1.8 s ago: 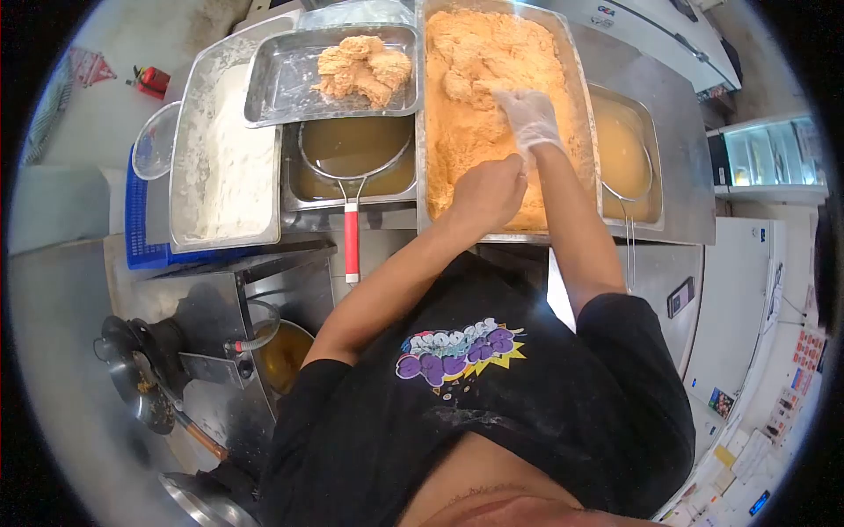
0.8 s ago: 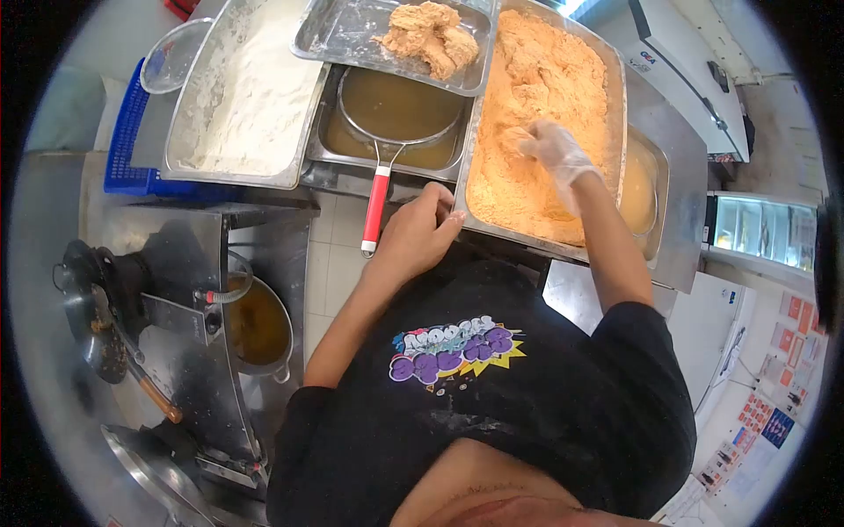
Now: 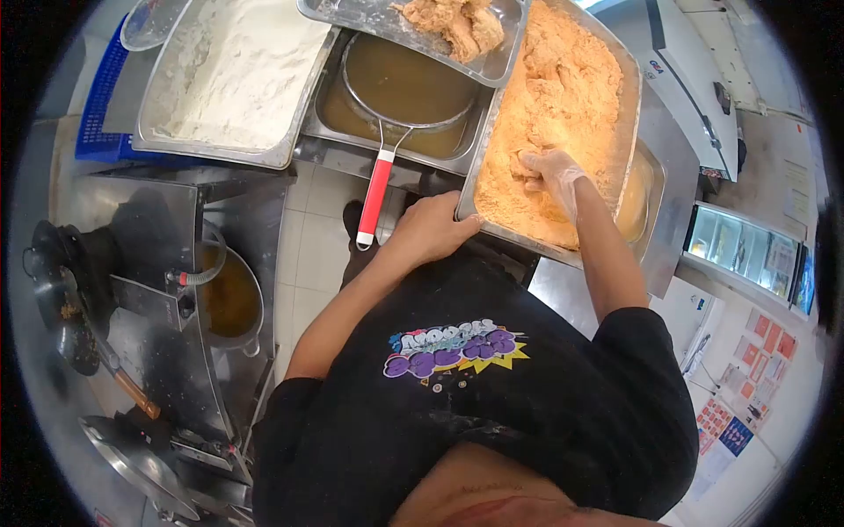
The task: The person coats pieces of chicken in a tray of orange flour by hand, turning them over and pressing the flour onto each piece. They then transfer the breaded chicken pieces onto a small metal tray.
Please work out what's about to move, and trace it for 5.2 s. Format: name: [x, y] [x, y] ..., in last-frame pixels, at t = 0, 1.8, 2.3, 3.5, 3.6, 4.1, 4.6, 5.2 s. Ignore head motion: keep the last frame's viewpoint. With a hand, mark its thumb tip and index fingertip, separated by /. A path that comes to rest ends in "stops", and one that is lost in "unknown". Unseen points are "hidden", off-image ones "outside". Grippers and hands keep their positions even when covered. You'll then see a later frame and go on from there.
breaded chicken piece: [530, 166] hidden [533, 152] [574, 164] [583, 171] [573, 144] [566, 63] [408, 8]
left hand: [479, 218]/[455, 214] [615, 407]/[623, 399] [461, 194]/[448, 180] [479, 217]/[477, 196] [500, 238]/[503, 217] [509, 290]/[523, 274] [459, 247]/[463, 231] [459, 227]/[460, 210]
right hand: [520, 153]/[518, 155] [544, 46]/[552, 45] [536, 145]/[552, 131] [576, 153]/[582, 145] [586, 153]/[592, 143] [582, 135]/[592, 131] [589, 77]/[597, 61] [617, 15]/[584, 24]

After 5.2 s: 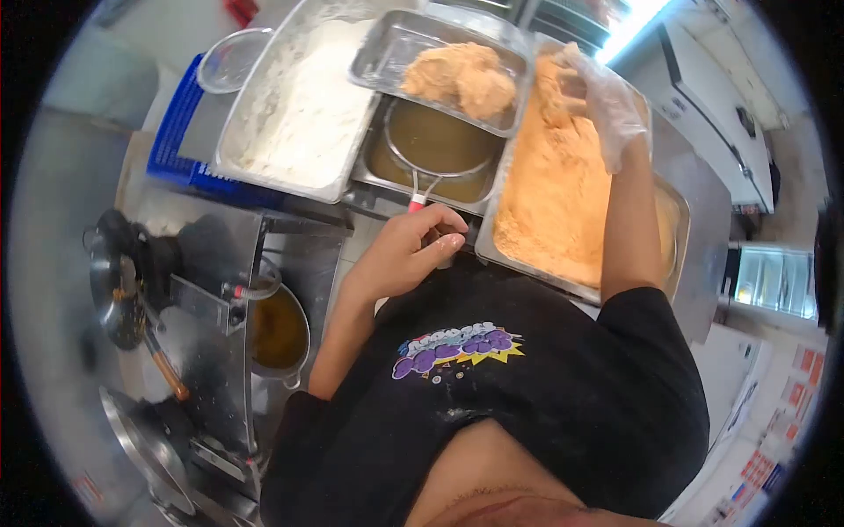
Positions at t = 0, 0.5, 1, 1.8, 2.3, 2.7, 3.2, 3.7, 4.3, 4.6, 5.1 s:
breaded chicken piece: hidden hidden hidden [557, 115] [562, 176] [598, 167] [554, 80] [522, 74] stops
breaded chicken piece: hidden hidden hidden hidden hidden hidden hidden [563, 97] [563, 131] [580, 145] [588, 169]
left hand: [458, 241]/[462, 231] [569, 240]/[565, 228] [623, 254]/[607, 251] [511, 250]/[506, 243] [457, 265]/[457, 261] [453, 267]/[454, 265] [436, 269]/[438, 264] [417, 275]/[421, 269] [432, 281]/[433, 275] [434, 274]/[438, 268] [441, 274]/[445, 269]
right hand: [574, 49]/[560, 65] [631, 133]/[602, 151] [648, 155]/[610, 150] [563, 139]/[565, 139] [570, 185]/[563, 167] [605, 167]/[610, 160] [569, 88]/[563, 77] [577, 85]/[583, 85] [574, 130]/[570, 127] [579, 147]/[584, 151] [588, 167]/[599, 164]

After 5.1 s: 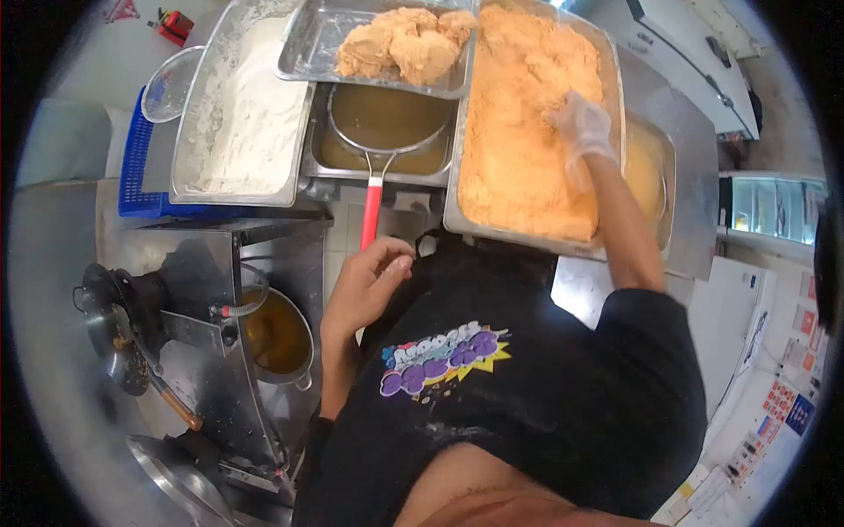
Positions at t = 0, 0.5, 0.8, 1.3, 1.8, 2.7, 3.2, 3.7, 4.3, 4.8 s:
small metal tray: [377, 42] [377, 42] [377, 42] [377, 42] [380, 43] [371, 72] stops
breaded chicken piece: [554, 116] [423, 21] [393, 29] stops
breaded chicken piece: hidden hidden hidden [494, 38] [513, 137] [515, 137] [520, 147] [520, 133] [587, 134] [567, 99]
left hand: [406, 260]/[412, 253] [387, 269]/[393, 262] [370, 281]/[376, 272] [376, 110]/[379, 116] [386, 80]/[387, 88] [462, 209]/[449, 212] [465, 204]/[462, 206] [464, 206]/[463, 205] [461, 206]/[464, 202] [463, 203]/[462, 198]
right hand: [555, 113]/[567, 108] outside outside [494, 37]/[495, 35] [518, 141]/[527, 133] [530, 157]/[533, 153] [536, 163]/[539, 158] [536, 141]/[536, 140] [604, 136]/[601, 138] [590, 94]/[593, 95]

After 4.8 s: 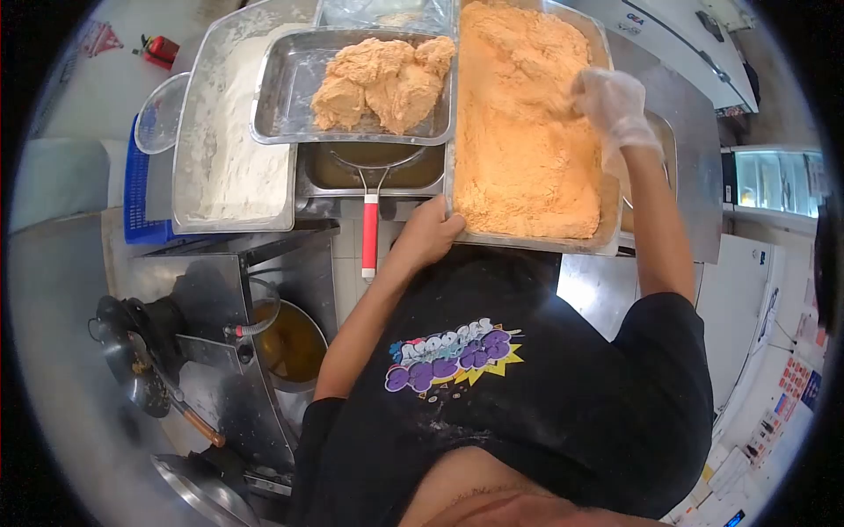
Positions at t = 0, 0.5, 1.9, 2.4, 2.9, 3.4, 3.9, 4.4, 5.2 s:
breaded chicken piece: [557, 97] [436, 57] [424, 65] stops
breaded chicken piece: hidden hidden [545, 113] [375, 23] [302, 81] stops
breaded chicken piece: hidden hidden hidden hidden hidden [496, 60] [515, 130] [524, 142] [518, 138]
right hand: [580, 92]/[583, 91] [465, 46]/[471, 42] [557, 116]/[561, 110] [359, 16]/[378, 26] [503, 38]/[516, 35] [493, 51]/[502, 54] [527, 122]/[526, 119] [522, 145]/[523, 147] [533, 154]/[535, 144]

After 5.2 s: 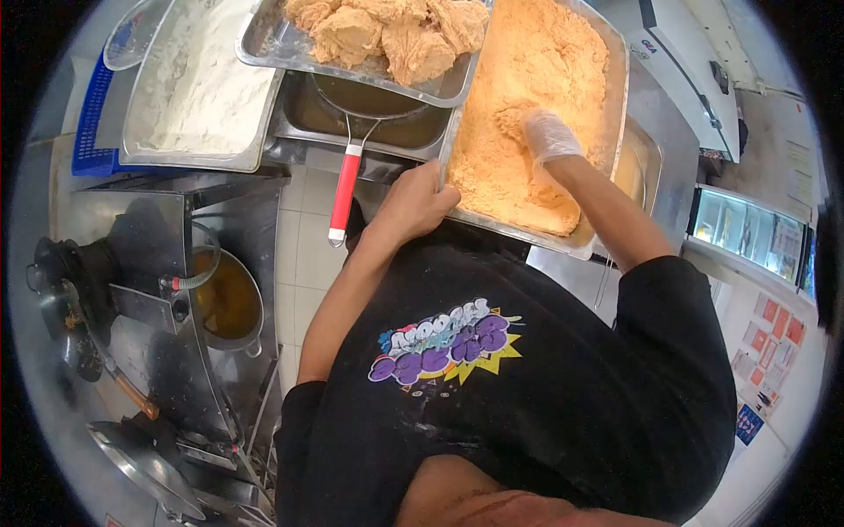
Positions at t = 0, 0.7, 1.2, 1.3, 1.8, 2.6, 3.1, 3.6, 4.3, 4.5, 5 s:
breaded chicken piece: [514, 123] [581, 146] outside outside [340, 11] stops
breaded chicken piece: hidden hidden hidden hidden hidden [566, 41] [508, 130] stops
breaded chicken piece: hidden hidden hidden hidden hidden hidden hidden [528, 60] [548, 70] [541, 64] [545, 54]
left hand: [449, 189]/[441, 180] [451, 189]/[439, 181] [416, 202]/[390, 202] [407, 207]/[381, 207] [554, 186]/[530, 170] [447, 199]/[422, 206] [452, 195]/[444, 206] [451, 197]/[430, 206] stops
right hand: [528, 142]/[531, 133] [591, 144]/[598, 143] outside outside [576, 65]/[534, 77] [560, 31]/[572, 47] [527, 81]/[543, 72] [529, 60]/[540, 59] [560, 54]/[562, 49] [552, 68]/[556, 52] [547, 46]/[543, 46]

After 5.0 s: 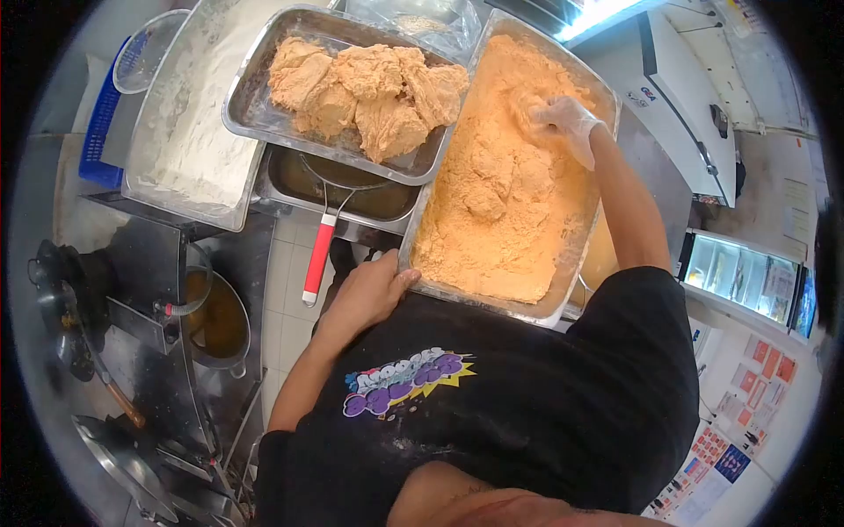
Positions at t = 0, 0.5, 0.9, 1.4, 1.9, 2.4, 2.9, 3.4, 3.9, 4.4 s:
breaded chicken piece: [533, 113] [531, 119] [533, 116] [571, 120] [400, 23] [350, 44] stops
left hand: [414, 270]/[394, 273] [417, 269]/[404, 276] [417, 268]/[407, 273] [420, 271]/[404, 278] [409, 277]/[381, 277] [398, 287]/[382, 287] [407, 282]/[386, 282] [408, 282]/[385, 277] stops
right hand: [532, 110]/[529, 108] [528, 118]/[538, 120] [546, 117]/[548, 118] [591, 118]/[592, 121] [426, 24]/[426, 30] [501, 107]/[510, 113] [474, 85]/[483, 84] [520, 118]/[534, 117] [511, 108]/[512, 106] [525, 115]/[525, 108]

